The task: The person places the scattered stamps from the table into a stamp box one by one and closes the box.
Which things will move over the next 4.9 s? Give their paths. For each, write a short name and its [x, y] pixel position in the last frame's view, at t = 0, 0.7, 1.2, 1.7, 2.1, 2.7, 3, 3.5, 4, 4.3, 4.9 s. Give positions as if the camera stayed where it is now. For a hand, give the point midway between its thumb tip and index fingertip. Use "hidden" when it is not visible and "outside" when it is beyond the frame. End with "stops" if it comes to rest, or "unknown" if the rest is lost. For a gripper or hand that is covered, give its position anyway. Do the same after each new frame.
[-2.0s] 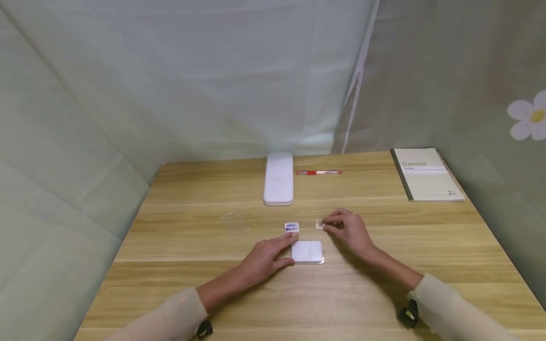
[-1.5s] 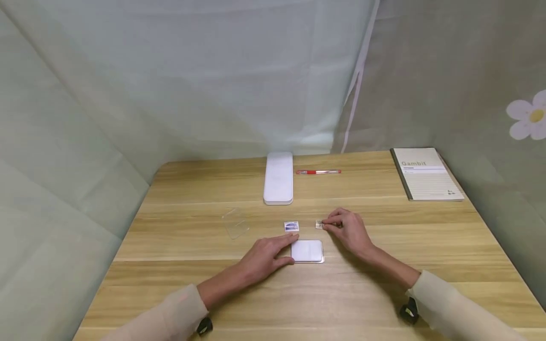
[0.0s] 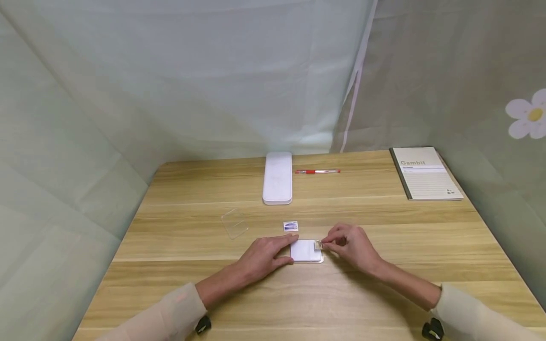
left hand: [288, 249] [288, 249] [288, 249] [288, 249] [288, 249] [285, 246] [281, 241] [273, 227] [275, 226] [279, 227] [279, 228]

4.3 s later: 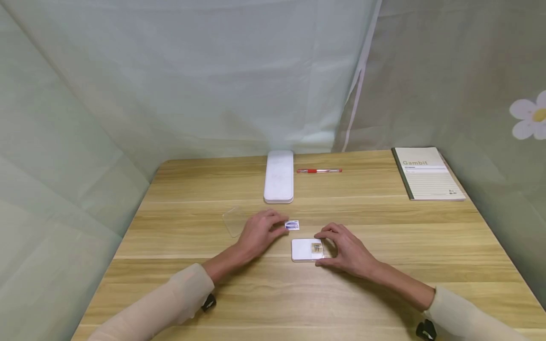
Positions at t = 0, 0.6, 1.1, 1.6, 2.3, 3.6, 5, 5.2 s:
blue and white stamp: [292, 224] [292, 225] [292, 226] [292, 227] [295, 232] [302, 248] stops
left hand: [280, 227] [280, 227] [280, 227] [279, 227] [281, 232] [288, 250] [283, 247] [278, 244]

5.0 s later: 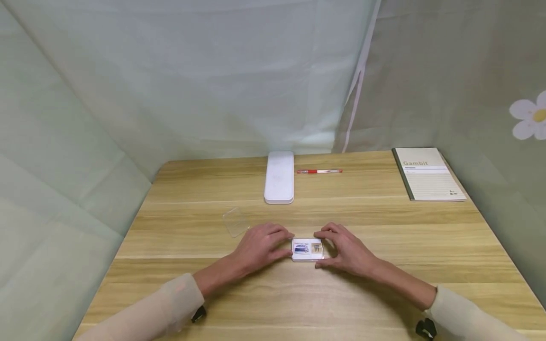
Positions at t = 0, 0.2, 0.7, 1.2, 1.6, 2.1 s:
left hand: [283, 247] [278, 244] [250, 227] [226, 220] stops
right hand: [305, 251] [303, 249] [285, 237] [259, 236] [249, 232] [240, 231]

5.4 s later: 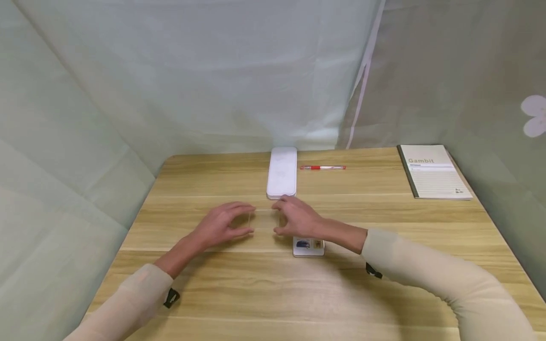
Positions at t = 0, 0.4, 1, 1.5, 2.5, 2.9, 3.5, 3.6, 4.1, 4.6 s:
clear plastic box lid: [264, 221] [286, 224] [309, 233] [309, 243] stops
left hand: [244, 221] [266, 224] [289, 234] [290, 244] stops
right hand: [264, 220] [287, 224] [311, 232] [313, 244] stops

